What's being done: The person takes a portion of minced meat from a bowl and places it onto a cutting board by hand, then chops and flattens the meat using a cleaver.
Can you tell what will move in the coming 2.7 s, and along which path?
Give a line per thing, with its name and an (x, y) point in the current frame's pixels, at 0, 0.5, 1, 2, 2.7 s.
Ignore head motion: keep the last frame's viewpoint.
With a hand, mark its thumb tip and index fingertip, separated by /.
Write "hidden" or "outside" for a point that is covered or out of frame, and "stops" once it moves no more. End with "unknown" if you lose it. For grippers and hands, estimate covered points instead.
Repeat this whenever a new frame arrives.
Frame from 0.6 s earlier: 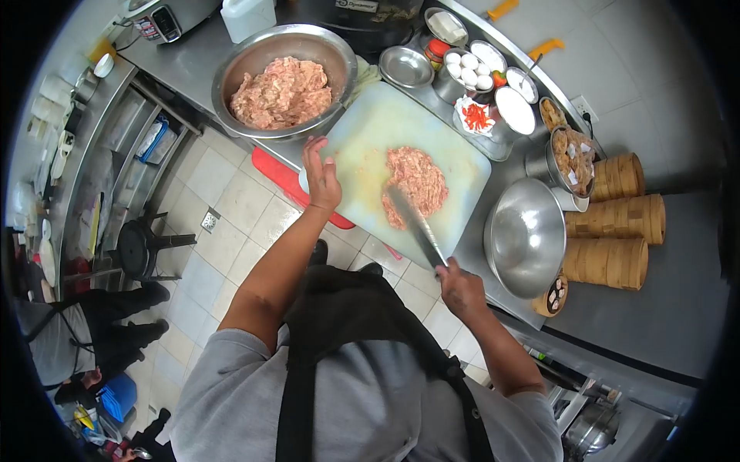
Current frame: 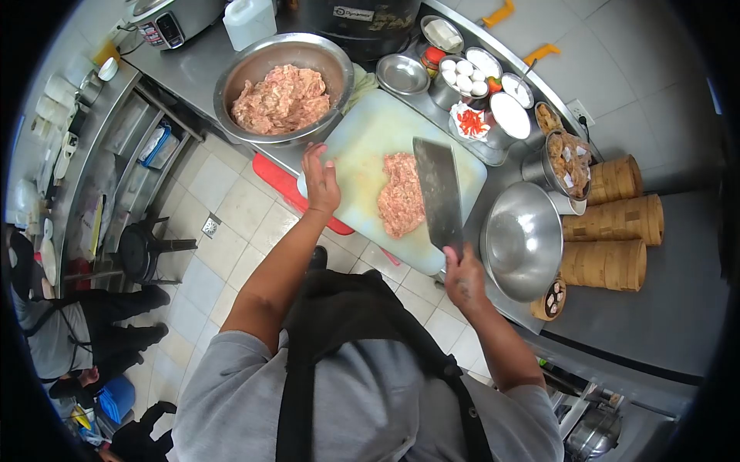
steel cleaver: (441, 199) (433, 223) (465, 173) (436, 171) (454, 169)
right hand: (450, 248)/(456, 247) (455, 256)/(462, 253) (458, 231)/(464, 232) (447, 222)/(451, 223) (454, 219)/(456, 223)

